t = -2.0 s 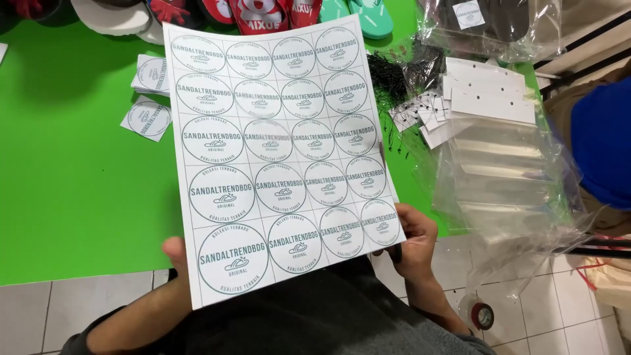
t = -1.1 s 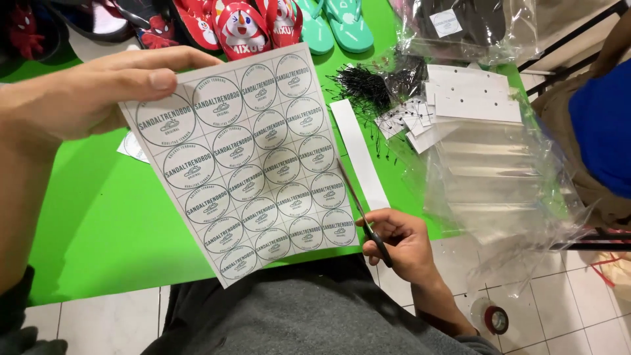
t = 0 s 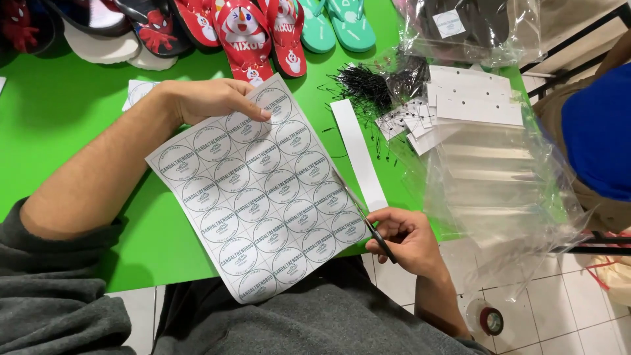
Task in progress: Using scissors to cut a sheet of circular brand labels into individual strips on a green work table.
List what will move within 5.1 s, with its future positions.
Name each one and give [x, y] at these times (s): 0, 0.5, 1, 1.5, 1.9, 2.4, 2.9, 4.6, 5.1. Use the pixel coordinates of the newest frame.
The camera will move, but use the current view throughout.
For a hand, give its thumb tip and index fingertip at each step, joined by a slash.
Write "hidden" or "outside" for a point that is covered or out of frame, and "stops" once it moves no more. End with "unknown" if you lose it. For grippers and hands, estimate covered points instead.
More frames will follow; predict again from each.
left hand: [267, 114]/[269, 116] [264, 107]/[267, 109] [265, 111]/[270, 111] [270, 128]/[277, 122] [269, 129]/[276, 124] [269, 130]/[276, 126] [269, 131]/[275, 127] [272, 135]/[281, 129] unknown

